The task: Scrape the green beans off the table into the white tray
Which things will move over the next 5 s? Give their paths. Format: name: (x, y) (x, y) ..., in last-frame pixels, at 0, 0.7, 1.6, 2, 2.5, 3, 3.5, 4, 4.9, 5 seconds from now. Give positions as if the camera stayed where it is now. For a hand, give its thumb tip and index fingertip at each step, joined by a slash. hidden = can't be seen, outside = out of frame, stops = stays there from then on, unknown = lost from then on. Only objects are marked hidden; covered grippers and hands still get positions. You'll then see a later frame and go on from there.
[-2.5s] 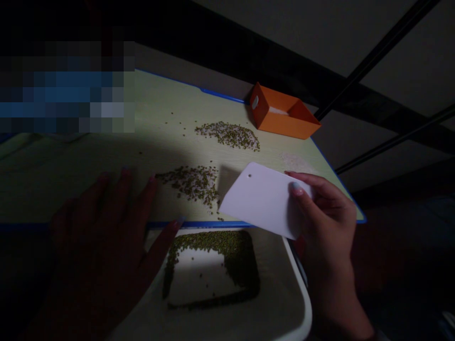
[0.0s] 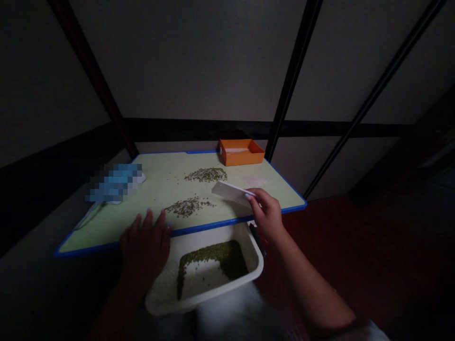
right hand: (247, 196)/(241, 195) (245, 181)/(241, 179) (244, 183)/(240, 182) stops

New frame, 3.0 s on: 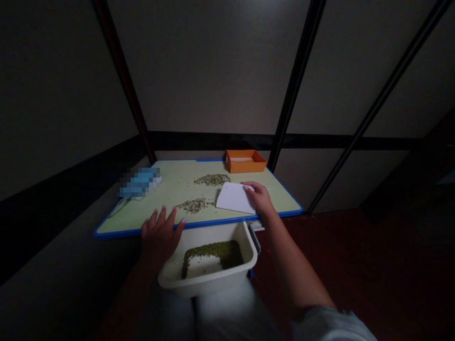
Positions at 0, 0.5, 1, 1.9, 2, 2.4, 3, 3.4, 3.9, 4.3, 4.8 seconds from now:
right hand: (243, 188)/(239, 185) (244, 188)/(241, 186) (244, 189)/(241, 186) (243, 188)/(239, 185) (243, 188)/(240, 185) (240, 189)/(236, 185) (241, 189)/(238, 183) (238, 191)/(235, 185) (234, 195)/(232, 186) (234, 199)/(230, 190) (237, 194)/(233, 186)

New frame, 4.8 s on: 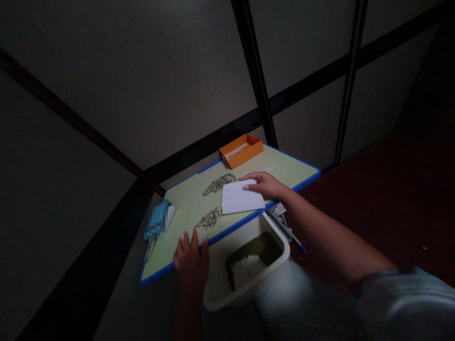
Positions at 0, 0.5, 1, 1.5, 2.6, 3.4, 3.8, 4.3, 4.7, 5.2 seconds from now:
white plastic scraper: (241, 197) (235, 204) (233, 208) (234, 199) (228, 208) (230, 220) (236, 210) (240, 208) (245, 199) (252, 195)
right hand: (243, 190)/(237, 183) (237, 195)/(231, 189) (234, 199)/(228, 192) (237, 191)/(233, 183) (231, 198)/(229, 191) (246, 228)/(238, 230) (250, 221)/(243, 219) (253, 216)/(246, 215) (258, 210)/(250, 210) (266, 205)/(258, 203)

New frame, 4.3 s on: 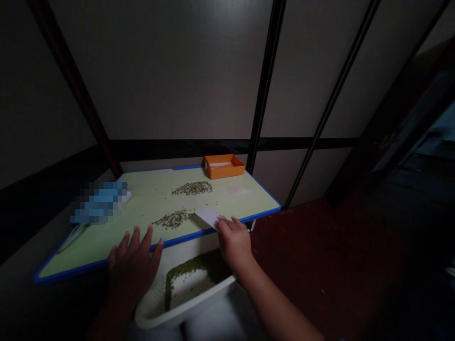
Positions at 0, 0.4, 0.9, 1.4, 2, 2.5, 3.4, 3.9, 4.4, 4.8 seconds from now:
white plastic scraper: (210, 219) (217, 212) (225, 210) (225, 209) (232, 201) (225, 206) (209, 201) (220, 203) (218, 208) (221, 210)
right hand: (220, 229)/(213, 228) (226, 226)/(218, 224) (234, 223)/(227, 220) (236, 222)/(228, 219) (243, 209)/(234, 207) (239, 214)/(229, 210) (219, 204)/(217, 207) (229, 204)/(229, 207) (228, 209)/(229, 213) (231, 210)/(232, 214)

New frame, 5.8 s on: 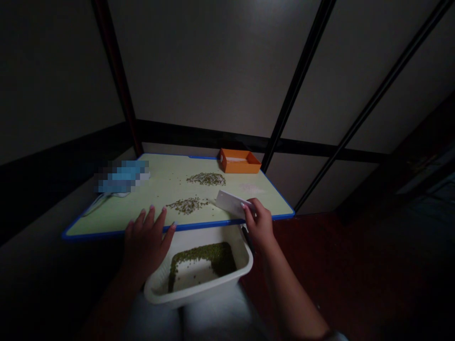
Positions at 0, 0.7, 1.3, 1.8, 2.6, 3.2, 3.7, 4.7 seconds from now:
white plastic scraper: (232, 204) (231, 199) (228, 196) (228, 199) (225, 203) (226, 204) (225, 204) (223, 213)
right hand: (243, 205)/(244, 211) (241, 201)/(241, 205) (238, 197)/(238, 202) (240, 198)/(241, 203) (238, 202)/(239, 207) (239, 204)/(240, 208) (238, 206)/(239, 210) (238, 210)/(239, 215)

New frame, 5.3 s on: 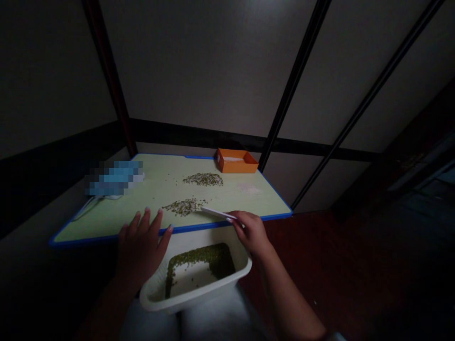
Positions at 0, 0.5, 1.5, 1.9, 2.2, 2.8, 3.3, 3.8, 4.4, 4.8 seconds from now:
white plastic scraper: (220, 214) (235, 197) (231, 192) (221, 197) (227, 186) (256, 175) (229, 194) (229, 198) (222, 202) (220, 207)
right hand: (230, 220)/(223, 220) (243, 206)/(237, 202) (241, 199)/(235, 194) (231, 202)/(226, 200) (232, 193)/(229, 190) (263, 177)/(258, 180) (240, 188)/(239, 185) (240, 191)/(237, 188) (231, 193)/(228, 189) (229, 195)/(225, 191)

